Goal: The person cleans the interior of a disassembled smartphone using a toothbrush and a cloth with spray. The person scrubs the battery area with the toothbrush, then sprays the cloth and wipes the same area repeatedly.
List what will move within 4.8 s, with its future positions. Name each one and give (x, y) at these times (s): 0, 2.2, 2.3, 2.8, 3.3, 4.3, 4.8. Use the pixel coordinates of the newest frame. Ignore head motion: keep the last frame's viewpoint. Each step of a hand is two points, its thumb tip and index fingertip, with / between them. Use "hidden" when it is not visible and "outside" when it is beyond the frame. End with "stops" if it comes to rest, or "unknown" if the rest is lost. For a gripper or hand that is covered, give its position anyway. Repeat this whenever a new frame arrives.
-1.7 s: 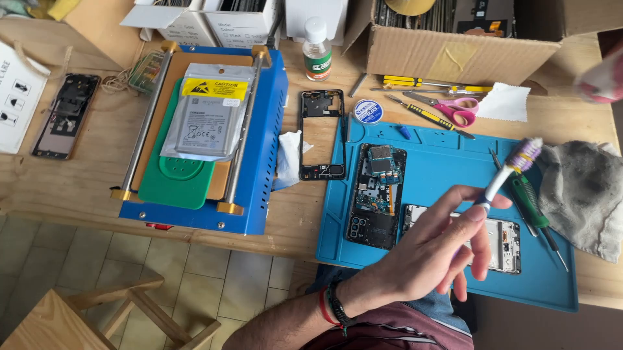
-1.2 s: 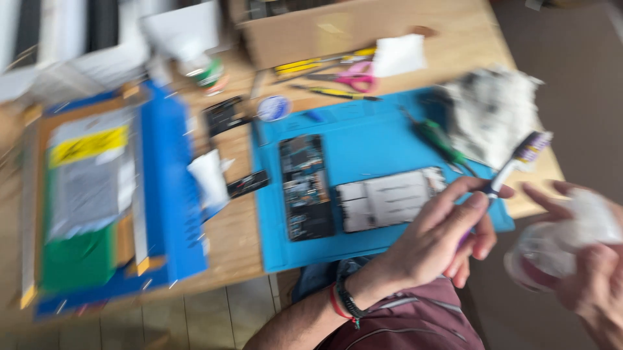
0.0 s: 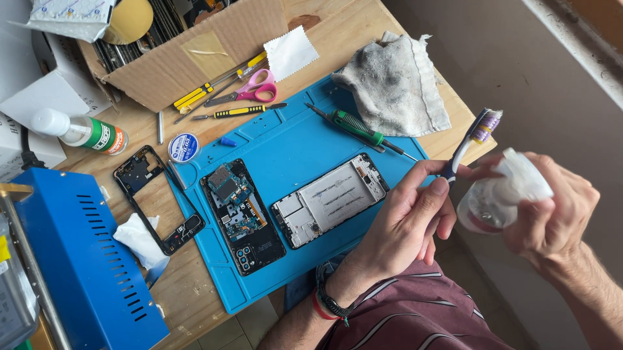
purple and white toothbrush: (452, 170) hidden (442, 227) (375, 248) (362, 239) (369, 269) (358, 272)
silver phone display frame: (329, 200) (329, 200) (329, 200) (327, 203) (328, 199) (330, 206) (318, 210)
left hand: (443, 180)/(469, 175) (281, 254)/(279, 235) (259, 245)/(263, 212) (271, 213)/(267, 199) (273, 210)/(265, 196) (285, 221)/(259, 201) (261, 224)/(247, 207)

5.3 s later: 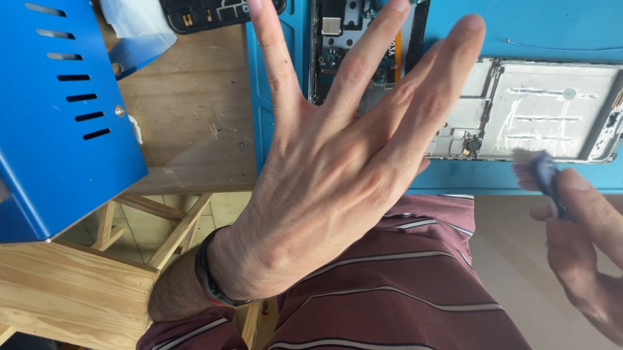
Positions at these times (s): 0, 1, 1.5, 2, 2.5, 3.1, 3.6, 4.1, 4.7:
purple and white toothbrush: (560, 204) (440, 172) (490, 190) hidden hidden hidden (473, 204) (574, 81) hidden
silver phone display frame: (526, 111) (525, 117) (517, 118) (521, 117) (531, 120) (537, 119) (535, 121) (520, 123) (519, 123)
left hand: (403, 85)/(472, 28) (431, 79)/(467, 37) (440, 70)/(469, 30) (437, 79)/(468, 24) (428, 78)/(475, 18) (423, 82)/(480, 15) (402, 72)/outside (435, 190)/(486, 22) (411, 167)/outside
right hand: (554, 248)/(554, 176) (465, 200)/(458, 172) (505, 213)/(494, 181) (461, 187)/(451, 165) (470, 187)/(450, 162) (460, 172)/(442, 150) (513, 268)/(482, 197) (514, 82)/(544, 106) unknown

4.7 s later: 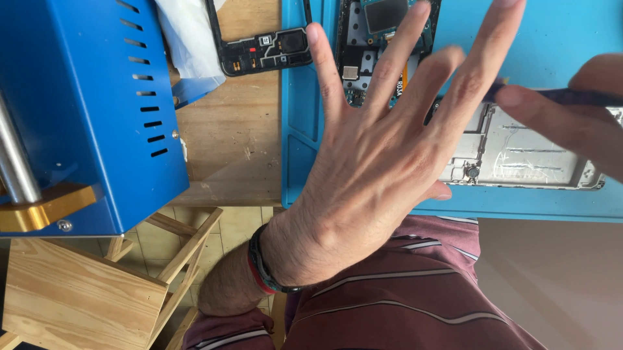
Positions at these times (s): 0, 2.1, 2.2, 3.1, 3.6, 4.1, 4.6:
purple and white toothbrush: hidden (605, 105) (589, 137) (610, 147) outside outside outside
silver phone display frame: (511, 146) (549, 169) (538, 164) (553, 168) (562, 171) (570, 143) (608, 163)
left hand: (418, 184)/(509, 31) (423, 117)/(572, 68) (452, 179)/(554, 56) (465, 195)/(533, 56) (466, 204)/(524, 56) (472, 187)/(514, 45) (481, 216)/(503, 206)

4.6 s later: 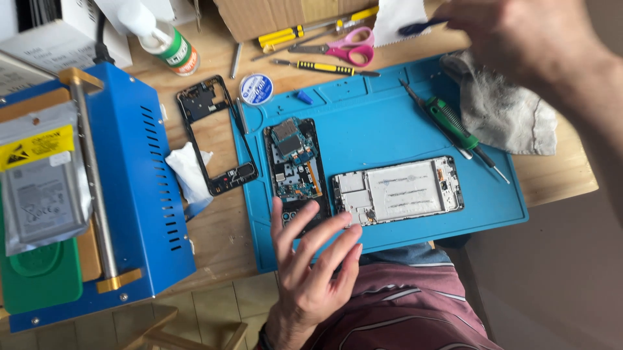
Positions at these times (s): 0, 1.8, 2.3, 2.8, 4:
grey cloth: (506, 109) (575, 311) (533, 181) (573, 34) (585, 30)
left hand: (359, 242)/(358, 231) (591, 349)/(544, 299) (491, 127)/(501, 136) (579, 24)/(575, 76) (608, 36)/(556, 99)
right hand: (471, 12)/(436, 13) (571, 254)/(555, 240) unknown

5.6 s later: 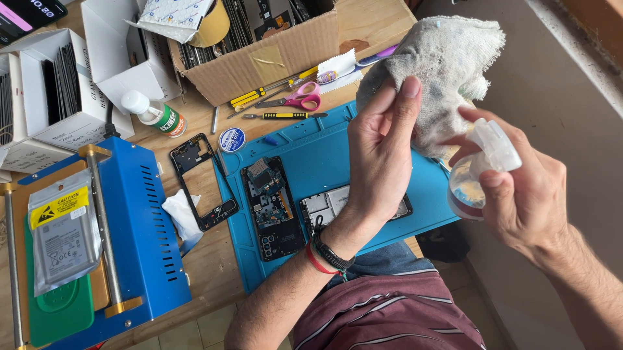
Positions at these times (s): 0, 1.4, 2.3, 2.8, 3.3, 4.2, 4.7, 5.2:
spray bottle with pink label: (479, 173) (359, 79) hidden hidden hidden hidden hidden hidden
grey cloth: (436, 78) (356, 214) (393, 275) (419, 280) (445, 213) (354, 202) (357, 200) (375, 199)
left hand: (415, 86)/(397, 130) (342, 242)/(362, 181) (374, 244)/(373, 236) (408, 294)/(422, 262) (366, 241)/(357, 224) (349, 232)/(312, 210) (348, 231)/(309, 204) (350, 237)/(309, 201)

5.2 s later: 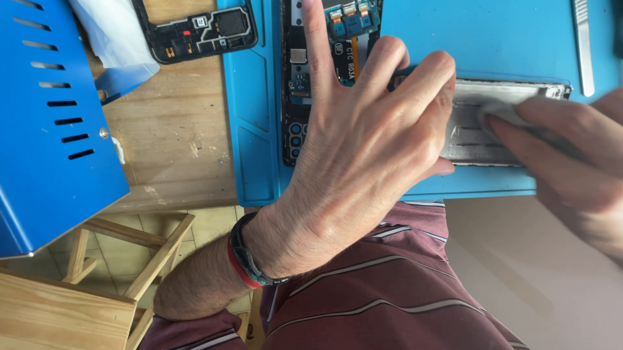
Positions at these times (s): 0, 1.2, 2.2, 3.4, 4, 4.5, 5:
grey cloth: (511, 119) (464, 127) (459, 133) (472, 100) (464, 131) (459, 142) (468, 132)
left hand: (447, 167)/(425, 82) (448, 141)/(433, 75) (444, 172)/(441, 69) (438, 134)/(461, 38) (445, 167)/(441, 66) (444, 174)/(435, 76) (442, 176)/(438, 70)
right hand: (539, 120)/(490, 117) (497, 132)/(462, 123) (503, 133)/(470, 133) (479, 118)/(459, 117) (497, 128)/(459, 131) (517, 137)/(468, 134) (541, 129)/(474, 127)

